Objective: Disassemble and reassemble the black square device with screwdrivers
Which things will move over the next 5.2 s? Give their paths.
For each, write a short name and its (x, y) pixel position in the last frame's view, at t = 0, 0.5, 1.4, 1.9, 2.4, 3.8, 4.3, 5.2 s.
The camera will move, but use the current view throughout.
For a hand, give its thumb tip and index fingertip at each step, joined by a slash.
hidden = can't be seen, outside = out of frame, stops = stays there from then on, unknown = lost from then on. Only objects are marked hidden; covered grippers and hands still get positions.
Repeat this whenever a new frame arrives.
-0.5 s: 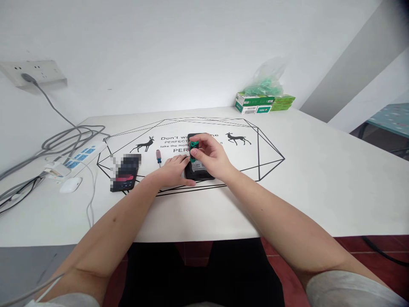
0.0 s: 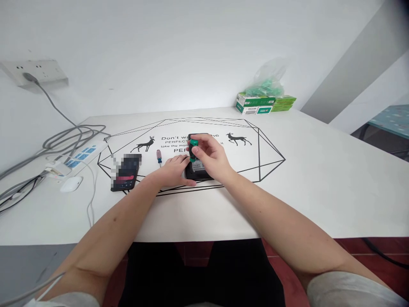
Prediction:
green and black screwdriver: (193, 151) (195, 151) (196, 151) (194, 151) (195, 151) (204, 145) (202, 148) (209, 145)
black square device: (201, 167) (201, 167) (201, 167) (201, 168) (201, 167) (209, 176) stops
left hand: (197, 184)/(193, 160) (198, 184)/(193, 160) (197, 184)/(193, 159) (197, 184)/(192, 160) (197, 185)/(194, 161) (203, 194)/(201, 165) stops
right hand: (193, 148)/(190, 139) (196, 147)/(198, 143) (193, 149)/(192, 141) (197, 145)/(189, 139) (189, 151)/(191, 137) (201, 140)/(206, 128) (202, 141)/(203, 131) (211, 135)/(215, 127)

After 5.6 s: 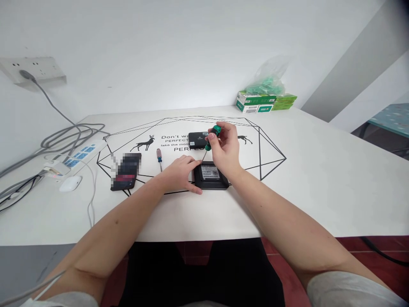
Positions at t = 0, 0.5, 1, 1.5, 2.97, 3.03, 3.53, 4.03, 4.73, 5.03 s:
green and black screwdriver: (210, 143) (209, 144) (207, 146) (206, 147) (203, 149) stops
right hand: (210, 135)/(214, 125) (208, 136)/(213, 125) (203, 141)/(209, 128) (196, 145)/(206, 133) (208, 139)/(205, 132) stops

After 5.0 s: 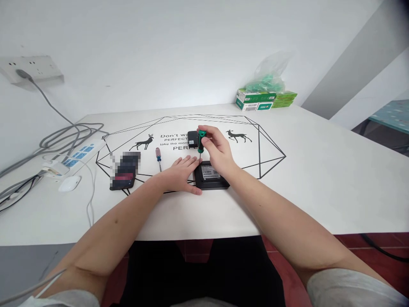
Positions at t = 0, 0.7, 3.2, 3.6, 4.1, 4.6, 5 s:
green and black screwdriver: (201, 147) (200, 148) (205, 154) (209, 147) (221, 136) (223, 138) (227, 137)
right hand: (201, 138)/(198, 129) (199, 139)/(200, 131) (198, 146)/(205, 144) (202, 138)/(210, 130) (212, 132)/(219, 125) (215, 133)/(221, 129) (220, 130)/(221, 130)

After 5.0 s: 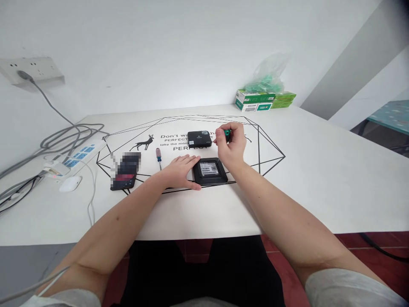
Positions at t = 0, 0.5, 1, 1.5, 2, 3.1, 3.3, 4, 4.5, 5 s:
green and black screwdriver: (227, 137) (229, 138) (225, 136) (219, 141) (224, 138) hidden hidden (228, 152) stops
black square device: (210, 171) (209, 171) (209, 171) (209, 171) (209, 171) (209, 171) (209, 171) (205, 165) (199, 158) (182, 161)
left hand: (202, 189)/(200, 158) (202, 189)/(199, 158) (202, 189)/(199, 158) (202, 189)/(199, 158) (202, 189)/(199, 158) (202, 189)/(200, 158) (202, 189)/(200, 158) (200, 182)/(194, 155) (196, 180)/(191, 148) (192, 157)/(187, 141)
right hand: (219, 130)/(221, 130) (220, 131)/(222, 130) (220, 131)/(221, 129) (222, 130)/(219, 128) (214, 131)/(221, 131) (221, 146)/(220, 143) (218, 142)/(221, 141) (200, 150)/(207, 152) (201, 135)/(204, 140) (185, 154)/(184, 159)

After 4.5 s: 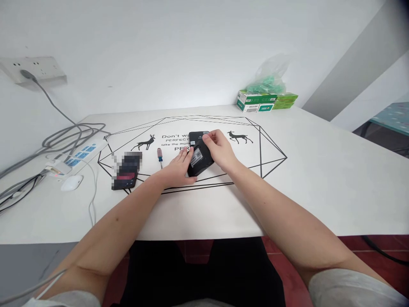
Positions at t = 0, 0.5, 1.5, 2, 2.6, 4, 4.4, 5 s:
black square device: (200, 159) (184, 161) (183, 163) (181, 155) (178, 146) (178, 140) stops
left hand: (197, 180)/(192, 149) (194, 157)/(188, 141) (182, 176)/(185, 162) (179, 164)/(173, 154) (177, 155)/(172, 153) (177, 156)/(178, 149) (177, 156)/(178, 149) (177, 154)/(173, 143)
right hand: (202, 136)/(205, 140) (186, 154)/(185, 159) (190, 171)/(187, 162) (193, 162)/(192, 159) (192, 162)/(195, 165) (197, 150)/(195, 148) (198, 151)/(196, 148) (193, 153)/(198, 138)

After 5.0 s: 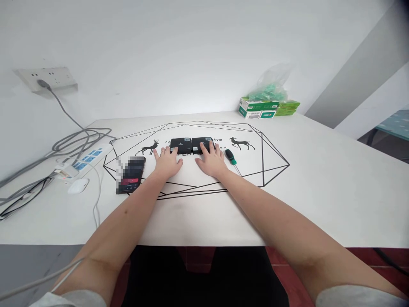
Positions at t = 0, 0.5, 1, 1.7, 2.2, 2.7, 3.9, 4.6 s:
black square device: (203, 145) (203, 145) (202, 146) (204, 146) (204, 147) (206, 154) (194, 162) (199, 170)
left hand: (181, 159)/(176, 148) (180, 160)/(177, 151) (178, 158)/(176, 150) (175, 160)/(174, 152) (176, 159)/(174, 151) (178, 159)/(174, 149) (201, 176)/(189, 141) (202, 188)/(203, 160)
right hand: (196, 158)/(201, 144) (200, 155)/(201, 145) (189, 136)/(189, 137) (190, 139)/(189, 140) (192, 138)/(192, 140) (193, 149)/(193, 149) (190, 146)/(191, 151) (201, 154)/(199, 155)

